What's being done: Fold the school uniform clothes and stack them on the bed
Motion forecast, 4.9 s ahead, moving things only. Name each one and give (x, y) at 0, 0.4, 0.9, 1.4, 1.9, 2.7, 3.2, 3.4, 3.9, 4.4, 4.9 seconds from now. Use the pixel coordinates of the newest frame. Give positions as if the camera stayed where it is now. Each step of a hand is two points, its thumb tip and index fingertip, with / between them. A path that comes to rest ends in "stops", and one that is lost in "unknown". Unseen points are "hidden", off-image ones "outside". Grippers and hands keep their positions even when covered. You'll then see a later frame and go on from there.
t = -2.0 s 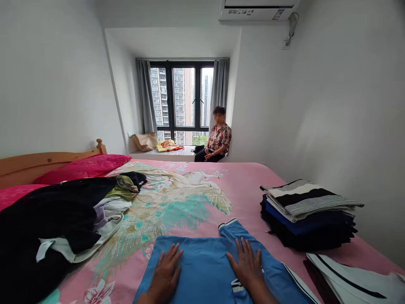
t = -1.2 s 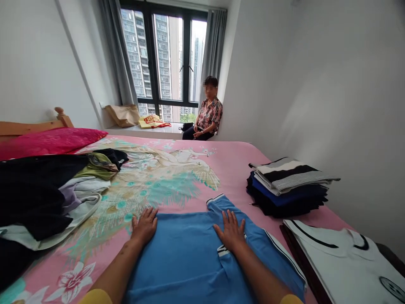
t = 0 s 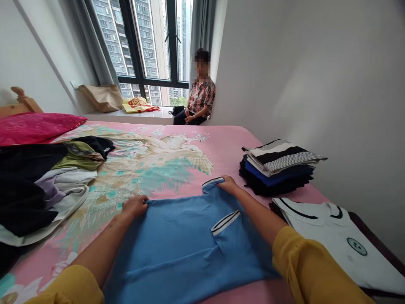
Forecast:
light blue polo shirt: (193, 241) (199, 264) (198, 265) (205, 265) (202, 267) (203, 259) (204, 258) (205, 259) (207, 260) (201, 254) (200, 255)
left hand: (147, 204)/(150, 202) (126, 250)/(136, 247) (124, 266)/(135, 258) (137, 275)/(145, 258) (127, 283)/(135, 267) (263, 272)/(254, 236) (254, 255)/(252, 230) (254, 254)/(253, 235) (243, 233)/(244, 231) (253, 257)/(258, 253) (254, 261)/(261, 255)
right hand: (219, 186)/(218, 184) (244, 227)/(242, 223) (258, 251)/(248, 247) (221, 257)/(224, 237) (228, 245)/(226, 247) unknown

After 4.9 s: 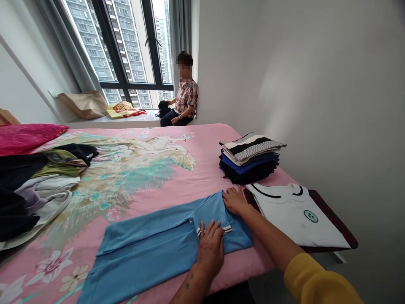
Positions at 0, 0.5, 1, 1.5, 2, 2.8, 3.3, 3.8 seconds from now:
light blue polo shirt: (176, 240) (176, 241) (177, 241) (184, 245) (180, 251) (178, 252) (179, 249) (178, 248)
left hand: (220, 238)/(227, 232) (220, 239)/(228, 231) (223, 248)/(230, 238) (114, 255)/(109, 243) outside (90, 291)/(93, 277) (109, 267)/(111, 261) (74, 280)/(114, 249)
right hand: (224, 197)/(222, 194) (208, 206)/(211, 197) (206, 208)/(210, 198) (195, 218)/(197, 206) (99, 281)/(104, 257) (111, 265)/(109, 254) (115, 258)/(111, 251) (98, 276)/(102, 257)

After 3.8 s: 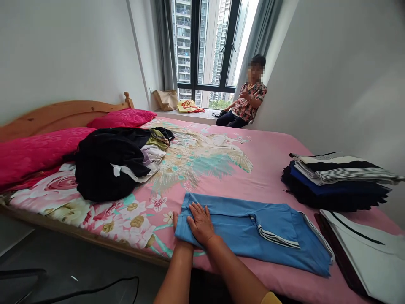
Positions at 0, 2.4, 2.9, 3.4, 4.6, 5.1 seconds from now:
light blue polo shirt: (247, 228) (276, 224) (276, 221) (284, 228) (286, 231) (284, 232)
left hand: (176, 212)/(194, 205) (308, 220)/(299, 211) (311, 236)/(303, 219) (312, 231)/(298, 212) (253, 250)/(251, 239) (251, 250)/(243, 233)

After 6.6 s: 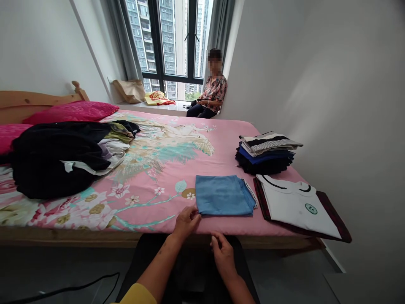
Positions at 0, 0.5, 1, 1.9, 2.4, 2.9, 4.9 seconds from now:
light blue polo shirt: (224, 195) (222, 195) (222, 196) (220, 196) (220, 196) (222, 195) (213, 177)
left hand: (197, 215)/(198, 212) (196, 213)/(198, 216) (195, 213)/(199, 216) (194, 214)/(197, 218) (189, 213)/(195, 211) (189, 214)/(195, 211) unknown
right hand: (214, 237)/(210, 233) (203, 218)/(202, 213) (200, 214)/(199, 216) (198, 216)/(198, 220) (199, 219)/(202, 213) (194, 218)/(199, 212) (212, 152)/(210, 151)

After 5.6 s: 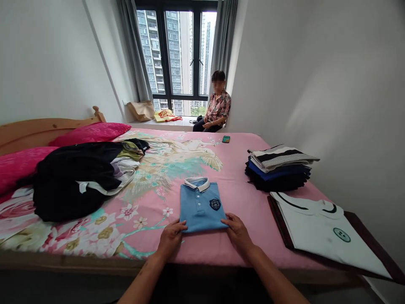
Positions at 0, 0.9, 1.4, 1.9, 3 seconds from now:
light blue polo shirt: (202, 205) (205, 229) stops
left hand: (180, 234)/(188, 228) (198, 229)/(196, 217) (198, 231)/(196, 218) (187, 200)/(190, 198) (193, 203)/(193, 204)
right hand: (230, 228)/(221, 220) (223, 210)/(222, 215) (218, 207)/(220, 208) (225, 215)/(226, 210) (228, 214)/(226, 213)

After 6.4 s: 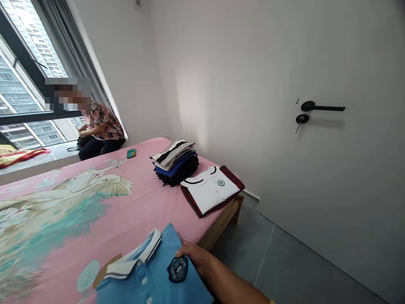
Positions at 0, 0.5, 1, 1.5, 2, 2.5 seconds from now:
light blue polo shirt: (155, 279) (210, 182) (212, 185) (213, 186) stops
right hand: (179, 257)/(170, 252) (220, 166)/(215, 165) (224, 176)/(226, 175) (240, 183)/(238, 187) (241, 186)/(237, 189) (239, 187)/(234, 188)

